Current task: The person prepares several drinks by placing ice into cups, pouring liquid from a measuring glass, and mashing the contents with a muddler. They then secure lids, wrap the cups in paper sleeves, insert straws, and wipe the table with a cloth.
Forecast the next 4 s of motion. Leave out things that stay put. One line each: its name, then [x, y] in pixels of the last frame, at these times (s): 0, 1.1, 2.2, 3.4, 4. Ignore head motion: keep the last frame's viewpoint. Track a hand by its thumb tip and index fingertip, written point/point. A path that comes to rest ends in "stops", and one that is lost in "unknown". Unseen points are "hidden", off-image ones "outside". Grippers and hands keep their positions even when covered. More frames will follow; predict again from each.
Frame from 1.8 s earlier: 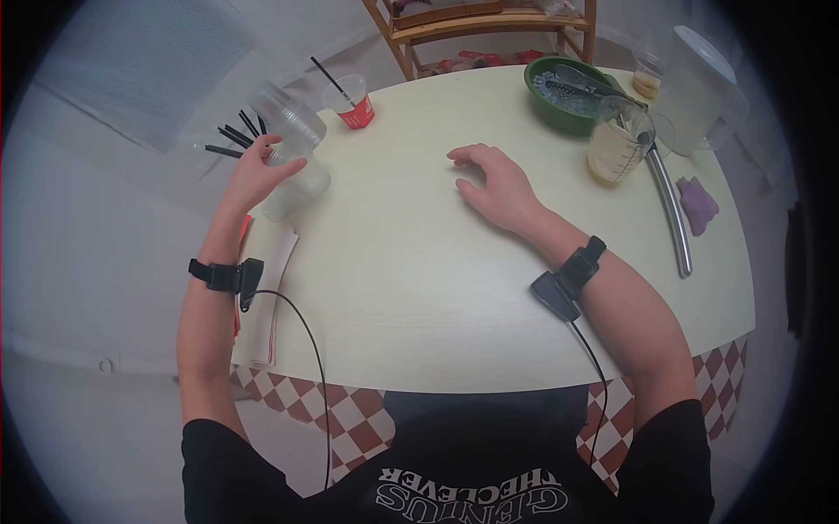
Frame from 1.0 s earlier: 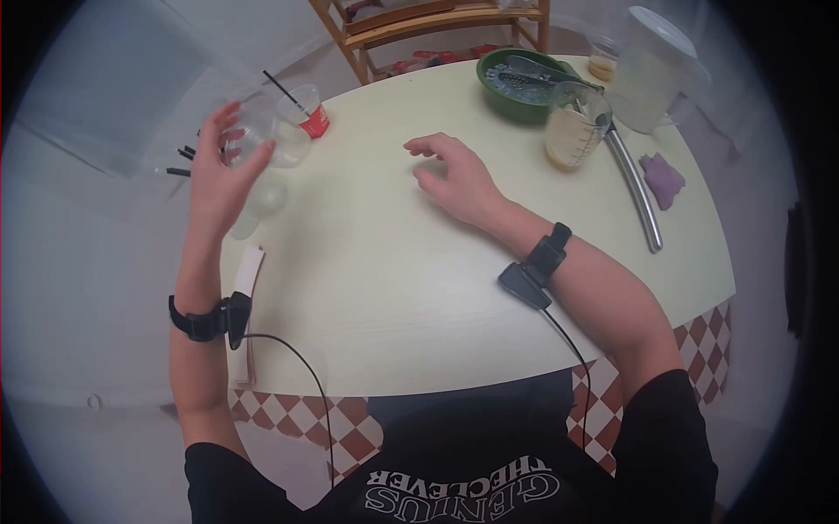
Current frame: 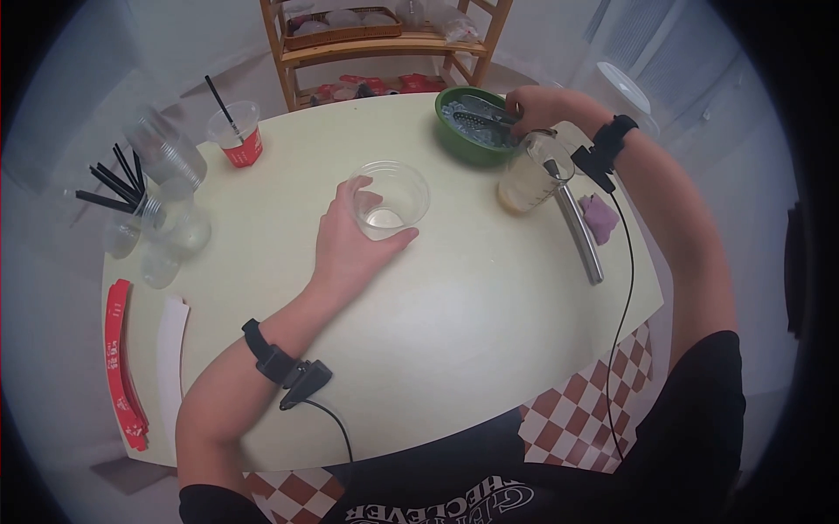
metal ice tongs: [485, 115] [502, 108] stops
right hand: [515, 140]/[513, 116] [521, 116]/[521, 102] [515, 110]/[508, 98] [523, 113]/[507, 90] [519, 118]/[516, 102]

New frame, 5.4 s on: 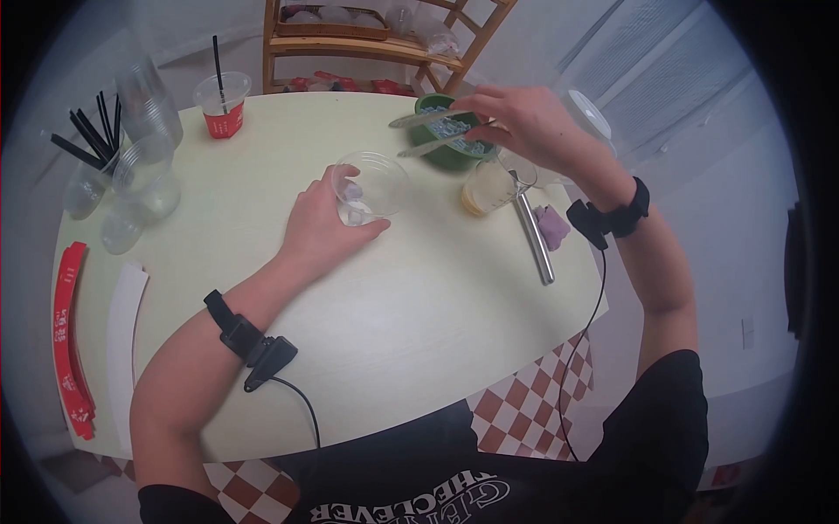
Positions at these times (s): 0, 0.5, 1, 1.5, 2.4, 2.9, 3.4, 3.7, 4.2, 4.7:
clear plastic cup: [368, 191] [370, 191] [371, 191] [369, 192] [372, 194] [383, 209] [392, 217] stops
metal ice tongs: [443, 128] [485, 119] [480, 115] [412, 157] [474, 128] [437, 130] stops
measuring glass: [496, 185] [496, 185] [496, 185] [496, 185] [496, 185] [498, 183] [502, 191] [477, 192] [451, 192] [439, 196]
ice cubes: [354, 203] [354, 203] [354, 203] [354, 203] [363, 213] [379, 225] [388, 232] [384, 232] [378, 234] hidden
left hand: [380, 226]/[351, 175] [380, 227]/[352, 175] [380, 227]/[352, 175] [379, 227]/[352, 175] [384, 230]/[368, 199] [394, 247]/[377, 187] [391, 259]/[387, 193] stops
right hand: [476, 134]/[461, 110] [506, 126]/[496, 109] [503, 117]/[494, 104] [450, 153]/[436, 130] [502, 129]/[497, 118] [509, 177]/[539, 152] [485, 201]/[514, 150] [464, 224]/[482, 142] [451, 222]/[452, 137] [454, 215]/[449, 136]

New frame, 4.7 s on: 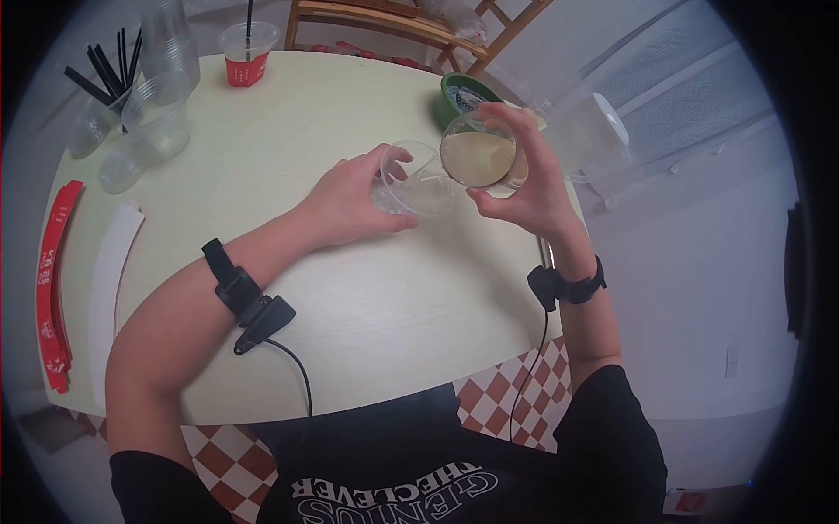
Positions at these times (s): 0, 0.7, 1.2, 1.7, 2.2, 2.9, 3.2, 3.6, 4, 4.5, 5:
measuring glass: [482, 153] [478, 153] [499, 154] [510, 167] [524, 166] stops
steel muddler: hidden hidden hidden hidden [543, 215] [619, 207] [548, 142] [465, 123] [452, 131] [446, 130] [456, 135]
right hand: [476, 187]/[484, 108] [471, 186]/[478, 106] [492, 172]/[523, 107] [509, 164]/[538, 138] [533, 214]/[541, 205] [640, 215]/[611, 175] [506, 136]/[496, 87] [430, 90]/[443, 146] [417, 90]/[439, 140] [419, 94]/[437, 145] [449, 87]/[460, 133]

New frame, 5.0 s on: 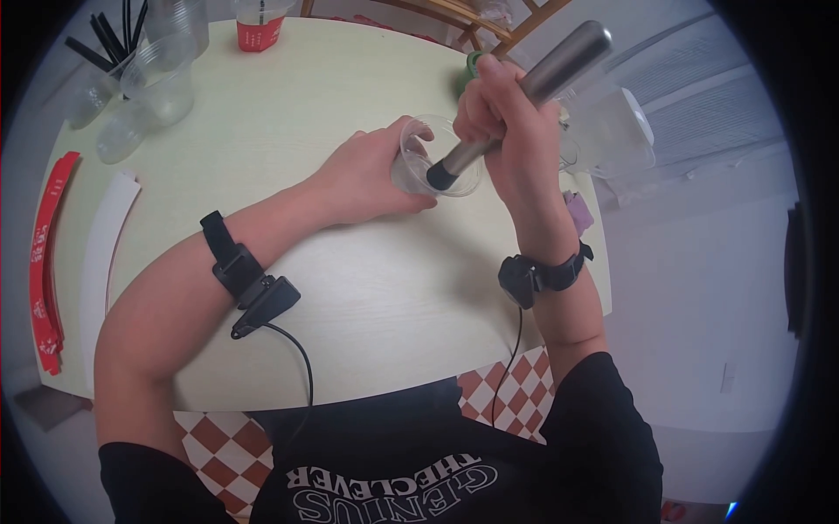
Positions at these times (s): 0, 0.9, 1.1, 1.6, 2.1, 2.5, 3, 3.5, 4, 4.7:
steel muddler: [511, 107] [565, 145] [532, 131] [565, 183] [628, 245] [577, 215] [563, 212] stops
left hand: [429, 204]/[426, 140] [426, 204]/[425, 141] [430, 206]/[426, 139] [425, 203]/[424, 139] [425, 204]/[425, 140] [427, 205]/[428, 139] [426, 206]/[426, 138] [426, 206]/[426, 136] [423, 207]/[427, 135] [325, 124]/[308, 166]
right hand: [490, 58]/[497, 110] [562, 90]/[549, 126] [509, 79]/[507, 119] [589, 145]/[550, 161] [651, 242]/[620, 226] [572, 219]/[570, 202] [567, 228]/[557, 206] [572, 226]/[561, 211] [554, 228]/[546, 213] [413, 197]/[463, 118]

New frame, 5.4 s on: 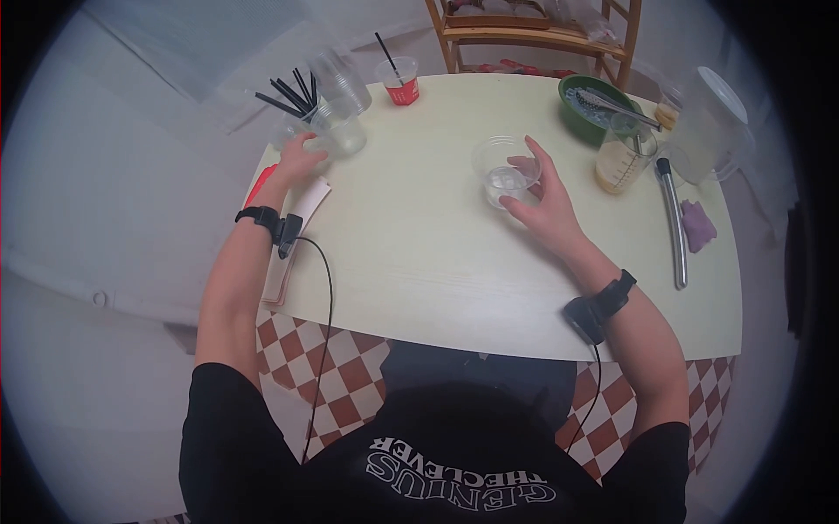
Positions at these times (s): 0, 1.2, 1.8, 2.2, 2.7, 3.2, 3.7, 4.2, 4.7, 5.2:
clear plastic cup: [506, 172] [508, 173] [504, 172] [499, 176] [482, 153] [478, 147] [478, 147] [478, 147] hidden hidden
clear plastic lid: [304, 164] [466, 151] [504, 163] [501, 165] [483, 140] [476, 133] [476, 133] [476, 133] hidden hidden
red and white paper sleeve: [286, 242] [286, 242] [286, 242] [286, 242] [291, 236] [306, 194] [467, 25] [432, 59] [471, 117] [486, 148]
left hand: [324, 153]/[309, 135] [477, 181]/[472, 123] [514, 195]/[503, 132] [467, 182]/[455, 131] [312, 217]/[299, 190] [316, 189]/[312, 156] [415, 74]/[447, 39] [347, 34]/[377, 35] [466, 87]/[448, 109] [489, 114]/[465, 127]
right hand: [502, 200]/[525, 138] [505, 195]/[528, 133] [524, 173]/[516, 149] [514, 183]/[519, 149] [489, 157]/[500, 130] [476, 136]/[461, 101] [645, 33]/[600, 5] [582, 40]/[555, 43] [492, 116]/[506, 118] [489, 149]/[503, 148]

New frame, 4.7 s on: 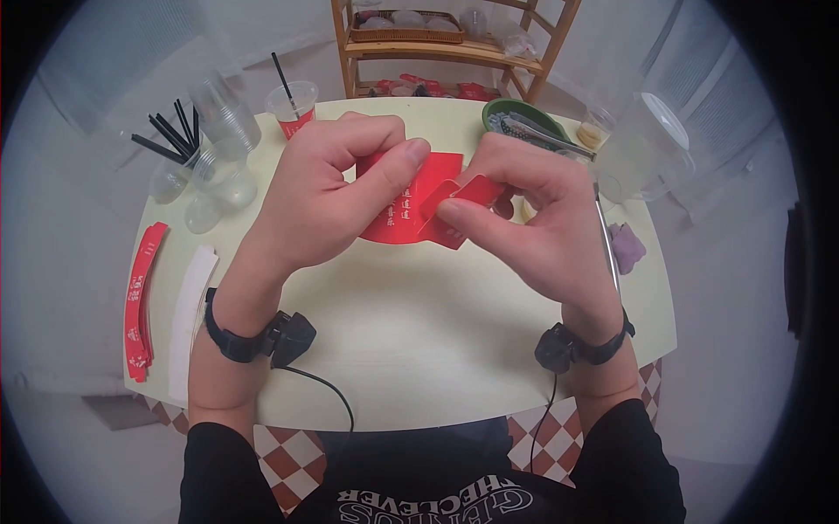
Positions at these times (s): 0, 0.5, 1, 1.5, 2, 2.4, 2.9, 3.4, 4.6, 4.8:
clear plastic cup: hidden hidden hidden [397, 199] [436, 160] [405, 191] [407, 186] [413, 179] [405, 183] [402, 181]
clear plastic lid: hidden hidden hidden [399, 189] [438, 146] [406, 179] [408, 175] [418, 166] [404, 174] [402, 172]
red and white paper sleeve: [419, 199] [440, 234] [451, 185] [329, 161] [375, 201] [389, 224] [382, 226] [382, 222] [380, 216] [387, 214]
left hand: [413, 152]/[382, 182] [442, 192]/[404, 206] [459, 218]/[456, 130] [353, 168]/[310, 123] [396, 225]/[381, 172] [426, 240]/[408, 173] [423, 246]/[405, 156] [415, 237]/[394, 149] [192, 97]/[202, 96] [185, 115]/[186, 114]
right hand: [453, 202]/[467, 200] [437, 236]/[451, 229] [446, 209]/[461, 189] [388, 228]/[397, 159] [421, 190]/[429, 120] [403, 220]/[395, 152] [407, 218]/[392, 153] [414, 198]/[406, 139] [392, 215]/[439, 135] [387, 212]/[430, 140]

